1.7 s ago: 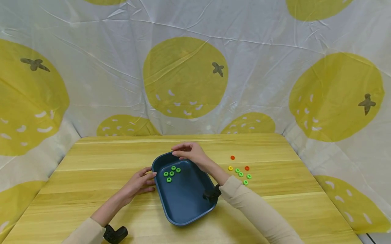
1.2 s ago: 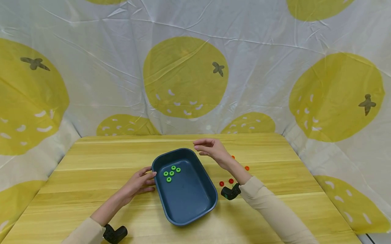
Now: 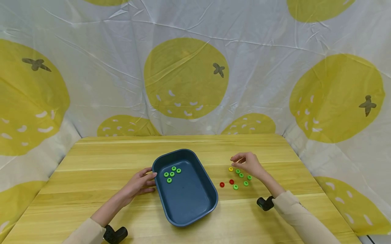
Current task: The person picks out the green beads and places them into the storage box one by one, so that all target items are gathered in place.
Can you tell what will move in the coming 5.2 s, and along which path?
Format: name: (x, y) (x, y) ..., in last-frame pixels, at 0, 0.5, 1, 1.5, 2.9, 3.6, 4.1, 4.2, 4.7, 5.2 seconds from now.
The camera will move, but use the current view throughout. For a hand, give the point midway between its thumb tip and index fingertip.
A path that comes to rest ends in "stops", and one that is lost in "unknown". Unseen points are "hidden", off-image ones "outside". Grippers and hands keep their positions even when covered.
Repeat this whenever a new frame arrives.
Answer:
green bead: (238, 171) (238, 171) (237, 167) (231, 160) (187, 146) (173, 163) (176, 177) stops
right hand: (228, 164) (232, 172) (232, 169) (225, 159) (182, 145) (166, 164) (169, 179) (169, 179) (165, 171) (162, 163)

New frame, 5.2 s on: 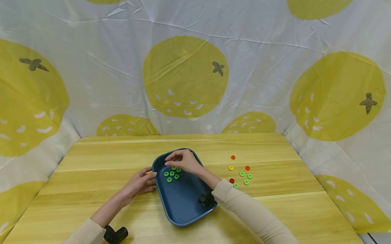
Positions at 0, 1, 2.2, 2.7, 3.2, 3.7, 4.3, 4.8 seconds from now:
green bead: (242, 174) (242, 174) (242, 174) (242, 174) (242, 173) (241, 165) (236, 158) (227, 153)
right hand: (162, 163) (182, 148) (232, 162) (236, 171) (237, 175) (237, 166) (233, 159) (224, 153)

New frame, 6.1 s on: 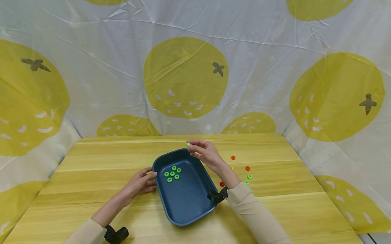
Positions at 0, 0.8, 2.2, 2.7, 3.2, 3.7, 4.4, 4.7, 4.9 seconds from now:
green bead: (188, 144) (177, 163) (182, 174) stops
right hand: (185, 145) (172, 164) (173, 171) (169, 162) (178, 151) (191, 150) (211, 155) (221, 159) (227, 162)

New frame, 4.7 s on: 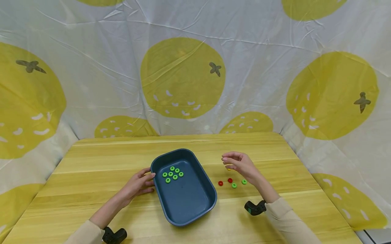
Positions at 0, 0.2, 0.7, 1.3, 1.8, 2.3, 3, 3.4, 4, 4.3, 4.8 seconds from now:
green bead: (248, 175) (248, 175) (248, 175) (247, 175) (247, 171) (238, 162) (222, 155) (208, 149) (181, 145) (175, 153) (177, 163)
right hand: (219, 159) (225, 161) (237, 167) (242, 177) (242, 173) (234, 162) (219, 155) (205, 149) (178, 146) (170, 154) (169, 164)

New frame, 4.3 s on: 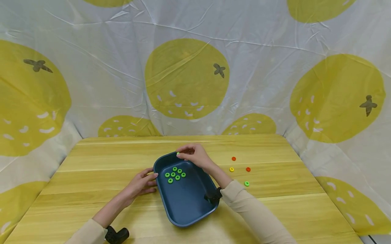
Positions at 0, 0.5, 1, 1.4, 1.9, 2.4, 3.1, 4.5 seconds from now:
green bead: (178, 154) (179, 164) (183, 168) stops
right hand: (173, 154) (172, 165) (177, 168) (175, 168) (169, 161) (176, 156) (206, 157) (242, 184)

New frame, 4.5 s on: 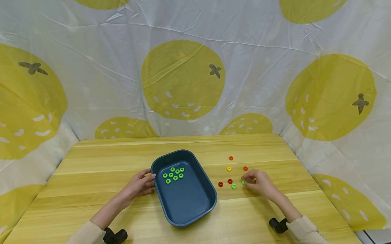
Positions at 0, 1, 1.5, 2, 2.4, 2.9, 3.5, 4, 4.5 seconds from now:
green bead: (244, 182) (238, 172) (223, 162) (204, 156) (191, 152) (176, 156) (170, 174) (172, 181) (172, 181)
right hand: (239, 183) (233, 173) (218, 163) (199, 156) (185, 152) (170, 157) (164, 176) (165, 183) (164, 181)

